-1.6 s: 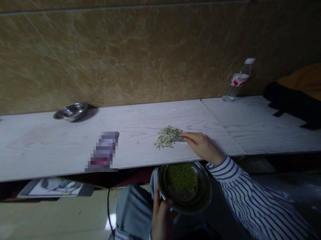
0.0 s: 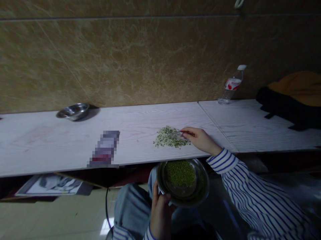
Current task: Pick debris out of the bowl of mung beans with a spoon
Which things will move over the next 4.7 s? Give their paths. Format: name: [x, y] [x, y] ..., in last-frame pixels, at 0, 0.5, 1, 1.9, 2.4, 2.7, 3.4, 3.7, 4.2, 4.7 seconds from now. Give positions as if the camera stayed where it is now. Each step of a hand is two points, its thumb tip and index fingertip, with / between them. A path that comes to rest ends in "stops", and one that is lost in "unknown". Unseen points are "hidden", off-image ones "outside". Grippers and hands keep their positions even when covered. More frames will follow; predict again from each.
clear plastic spoon: [178, 134] [179, 140] [196, 143] [195, 145] [196, 147] [194, 147] [193, 146] [192, 147] stops
right hand: [184, 134]/[178, 132] [186, 140]/[179, 137] [202, 143]/[197, 140] [203, 146]/[197, 143] [205, 149]/[199, 144] [202, 148]/[197, 144] [200, 149]/[194, 144] [200, 148]/[193, 144] [199, 149]/[193, 145] [198, 150]/[191, 146]

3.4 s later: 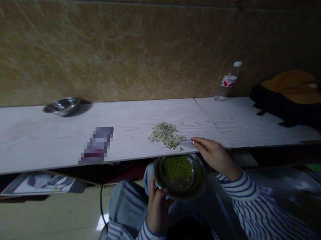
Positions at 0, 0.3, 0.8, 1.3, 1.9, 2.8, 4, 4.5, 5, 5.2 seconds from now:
clear plastic spoon: [188, 142] [187, 143] [187, 144] [185, 144] [182, 143] [178, 143] [181, 143] stops
right hand: [195, 144]/[189, 140] [195, 144]/[188, 140] [194, 144]/[188, 140] [193, 145]/[186, 141] [190, 145]/[184, 141] [186, 143]/[179, 140] [189, 144]/[182, 140] [190, 148]/[183, 143] stops

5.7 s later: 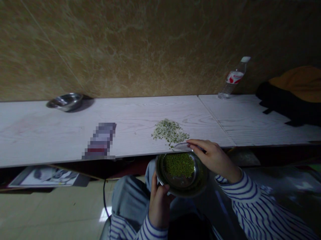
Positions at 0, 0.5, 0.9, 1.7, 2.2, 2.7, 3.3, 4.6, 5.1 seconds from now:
steel bowl of mung beans: [182, 174] [182, 174] [180, 174] [178, 174] [178, 174] [174, 172] [176, 176] [180, 177] [180, 176]
clear plastic spoon: [183, 145] [182, 142] [180, 141] [176, 145] [175, 141] [169, 146] [192, 140] [174, 129] [188, 120]
left hand: [167, 183]/[158, 165] [167, 183]/[158, 166] [165, 183]/[157, 166] [164, 182]/[156, 166] [163, 182]/[155, 166] [160, 181]/[152, 165] [161, 185]/[153, 170] [163, 185]/[155, 172] [164, 185]/[156, 171]
right hand: [191, 146]/[185, 142] [191, 143]/[184, 139] [187, 142]/[181, 138] [184, 145]/[177, 141] [183, 142]/[176, 138] [178, 145]/[169, 142] [199, 142]/[194, 137] [180, 128]/[174, 125] [194, 122]/[190, 118]

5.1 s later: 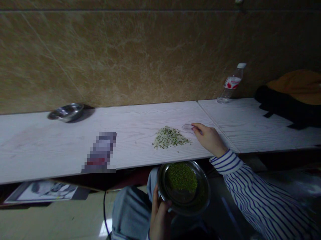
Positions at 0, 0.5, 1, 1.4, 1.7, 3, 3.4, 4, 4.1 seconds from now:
clear plastic spoon: [189, 127] [192, 135] [185, 141] [186, 144] [198, 144] [186, 146] [194, 140] [201, 140] [201, 140]
right hand: [195, 129]/[190, 125] [197, 137]/[193, 132] [191, 143]/[185, 138] [192, 147]/[187, 142] [205, 147]/[199, 141] [194, 145]/[187, 143] [202, 140]/[196, 137] [208, 142]/[203, 138] [208, 142]/[202, 138]

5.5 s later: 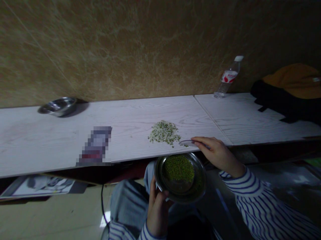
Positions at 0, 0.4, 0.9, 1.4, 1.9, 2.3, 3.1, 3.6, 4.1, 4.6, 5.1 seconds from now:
clear plastic spoon: [188, 143] [187, 145] [184, 146] [182, 144] [181, 143] [177, 138] [178, 136] [181, 142] [178, 142] [178, 142] [172, 143]
right hand: [197, 143]/[190, 140] [196, 145]/[189, 143] [192, 146]/[186, 143] [189, 145]/[183, 141] [188, 145]/[182, 141] [184, 138]/[178, 135] [186, 137]/[179, 134] [189, 142]/[183, 139] [187, 143]/[180, 140] [186, 143]/[180, 139] [181, 144]/[173, 140]

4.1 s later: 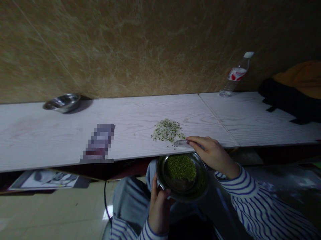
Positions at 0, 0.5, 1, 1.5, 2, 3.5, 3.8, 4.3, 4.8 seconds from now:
clear plastic spoon: [183, 142] [182, 141] [176, 143] [174, 150] [178, 139] [193, 136] [195, 140] [191, 142] [189, 139]
right hand: [191, 143]/[184, 139] [191, 143]/[184, 138] [185, 144]/[177, 140] [185, 149]/[176, 146] [186, 139]/[179, 136] [202, 139]/[196, 134] [203, 142]/[198, 137] [199, 144]/[193, 139] [197, 141]/[191, 137]

